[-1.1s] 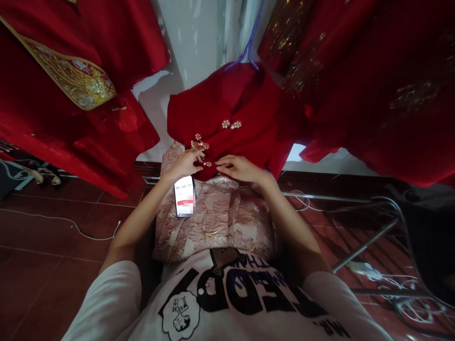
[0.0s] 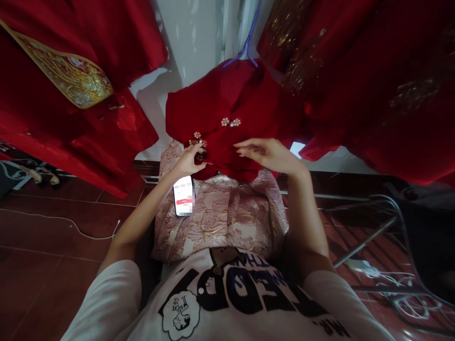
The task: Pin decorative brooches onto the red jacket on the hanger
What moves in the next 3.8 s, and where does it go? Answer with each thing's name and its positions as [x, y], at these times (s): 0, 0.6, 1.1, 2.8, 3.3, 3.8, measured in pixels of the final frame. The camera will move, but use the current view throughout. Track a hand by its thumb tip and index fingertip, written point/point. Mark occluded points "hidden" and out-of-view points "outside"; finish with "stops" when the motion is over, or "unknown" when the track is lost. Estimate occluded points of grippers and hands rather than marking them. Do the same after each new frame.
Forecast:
red jacket: [229, 120] [230, 121] hidden [237, 101] [233, 123] [233, 123]
pink brocade dress: [218, 213] [218, 213] [218, 213] [221, 198] stops
left hand: [204, 164]/[206, 148] [200, 140]/[198, 144] unknown
right hand: [238, 153]/[231, 148] [237, 155]/[230, 151] [239, 154]/[232, 149] [265, 110]/[294, 93] [281, 111]/[293, 115] [305, 105]/[296, 102]

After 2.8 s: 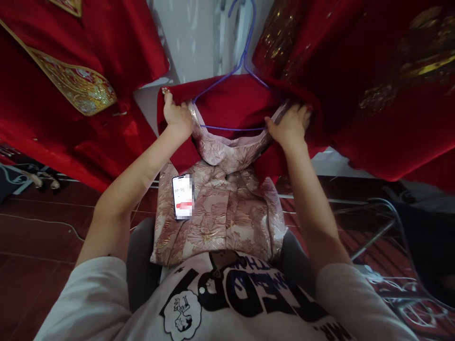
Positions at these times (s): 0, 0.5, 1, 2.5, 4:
red jacket: [233, 109] [229, 129] stops
left hand: [204, 111]/[206, 105] [172, 100]/[166, 111] [178, 107]/[180, 107] [170, 130]/[175, 129] [208, 143]/[207, 143]
right hand: [261, 116]/[288, 101] [276, 118]/[287, 121] [298, 112]/[290, 109] [288, 134]/[289, 131] [285, 103]/[282, 102]

